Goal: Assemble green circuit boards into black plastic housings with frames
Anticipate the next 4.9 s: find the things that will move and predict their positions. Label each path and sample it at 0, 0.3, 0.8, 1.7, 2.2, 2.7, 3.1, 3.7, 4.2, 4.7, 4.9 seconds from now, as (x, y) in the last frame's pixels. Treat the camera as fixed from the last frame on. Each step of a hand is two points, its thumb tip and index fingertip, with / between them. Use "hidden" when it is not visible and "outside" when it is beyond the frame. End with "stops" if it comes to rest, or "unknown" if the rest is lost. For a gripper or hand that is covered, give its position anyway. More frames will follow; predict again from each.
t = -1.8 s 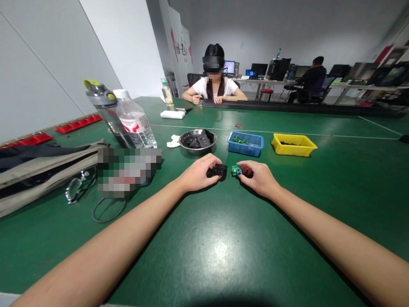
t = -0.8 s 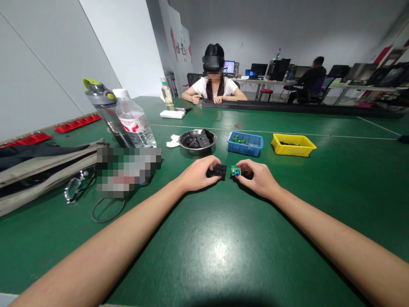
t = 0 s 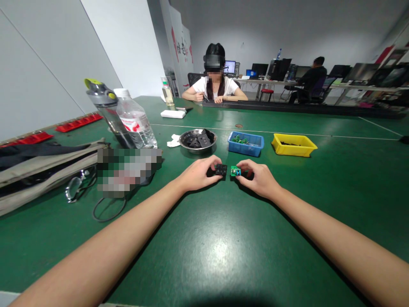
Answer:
yellow parts bin: (294, 144) (294, 144) (294, 144) (294, 144) (294, 144) (294, 144) (294, 144) (290, 144) (258, 136) (228, 153) (227, 154)
left hand: (221, 177)/(221, 168) (222, 177)/(220, 168) (222, 178)/(220, 168) (223, 181)/(225, 171) (220, 176)/(221, 167) (221, 174)/(226, 163) (221, 172)/(223, 167) (221, 175)/(219, 171) (226, 173)/(231, 162) (235, 177)/(242, 165) (236, 177)/(238, 168)
right hand: (238, 177)/(235, 170) (238, 177)/(236, 169) (238, 177)/(236, 171) (235, 180)/(233, 173) (233, 179)/(231, 173) (233, 179)/(232, 172) (254, 158)/(254, 151) (283, 149)/(292, 151) (259, 159)/(264, 164) (239, 180)/(241, 180) (238, 181)/(241, 181)

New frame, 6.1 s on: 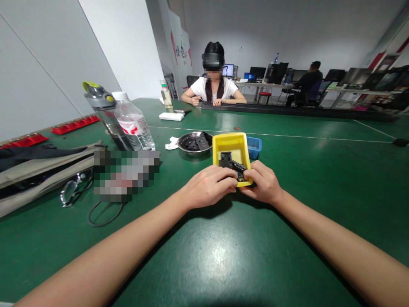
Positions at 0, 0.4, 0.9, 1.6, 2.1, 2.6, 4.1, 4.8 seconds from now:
yellow parts bin: (232, 159) (252, 149) (290, 146) (293, 149) stops
black rectangular frame: hidden hidden (222, 179) (226, 186) (236, 186) (240, 182) (246, 187) (247, 183)
left hand: (236, 187)/(235, 185) (230, 183)/(233, 179) (233, 184)/(228, 175) (238, 189)/(233, 188) (243, 190)/(239, 182) (242, 189)/(237, 181) (242, 188)/(240, 186) (241, 188)/(240, 186)
right hand: (240, 182)/(244, 182) (255, 162)/(263, 164) (285, 150)/(293, 152) (248, 187)/(248, 179) (241, 197)/(243, 189) (246, 199)/(247, 189) (249, 196)/(246, 180) (253, 192)/(251, 180)

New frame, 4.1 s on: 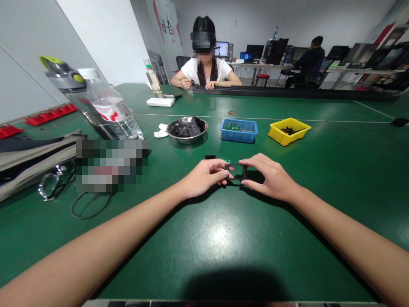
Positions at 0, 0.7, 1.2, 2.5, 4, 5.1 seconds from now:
black rectangular frame: (238, 172) (239, 168) (245, 163) (243, 166) (240, 160) (240, 158)
left hand: (234, 174)/(232, 172) (233, 174)/(232, 172) (217, 165)/(216, 158) (214, 169)/(210, 163) (222, 174)/(226, 168) (217, 167)/(220, 159)
right hand: (241, 182)/(238, 165) (245, 177)/(243, 165) (250, 169)/(249, 161) (255, 165)/(255, 164) (252, 169)/(245, 165) (253, 172)/(250, 164)

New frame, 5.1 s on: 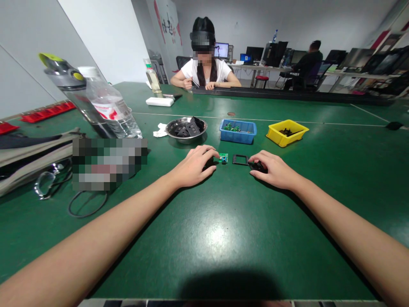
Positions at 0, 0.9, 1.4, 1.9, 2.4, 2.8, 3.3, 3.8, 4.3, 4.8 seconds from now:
black square cover: (257, 165) (253, 160) (240, 174) (234, 171) stops
left hand: (216, 167)/(219, 160) (211, 162)/(214, 146) (239, 187)/(241, 166) (233, 181)/(232, 166) (230, 179)/(231, 165) stops
right hand: (252, 172)/(249, 165) (253, 161)/(257, 151) (239, 165)/(238, 170) (237, 169)/(240, 168) (234, 183)/(235, 166) (234, 183)/(236, 166) (234, 182)/(240, 166) stops

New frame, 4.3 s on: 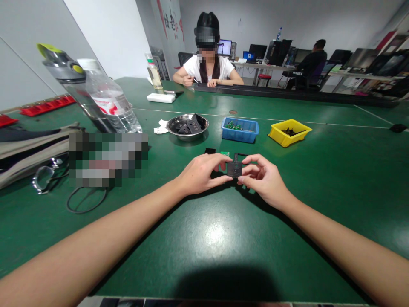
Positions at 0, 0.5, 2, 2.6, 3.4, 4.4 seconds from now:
black square cover: (235, 169) (235, 169) (235, 170) (235, 170) (233, 177) (235, 173)
left hand: (233, 178)/(231, 164) (233, 179)/(230, 164) (234, 180)/(229, 165) (234, 180)/(229, 165) (238, 185)/(240, 171) (236, 182)/(233, 166)
right hand: (237, 181)/(244, 165) (237, 180)/(244, 165) (237, 181)/(244, 165) (237, 180)/(244, 165) (233, 184)/(232, 179) (237, 175)/(239, 184)

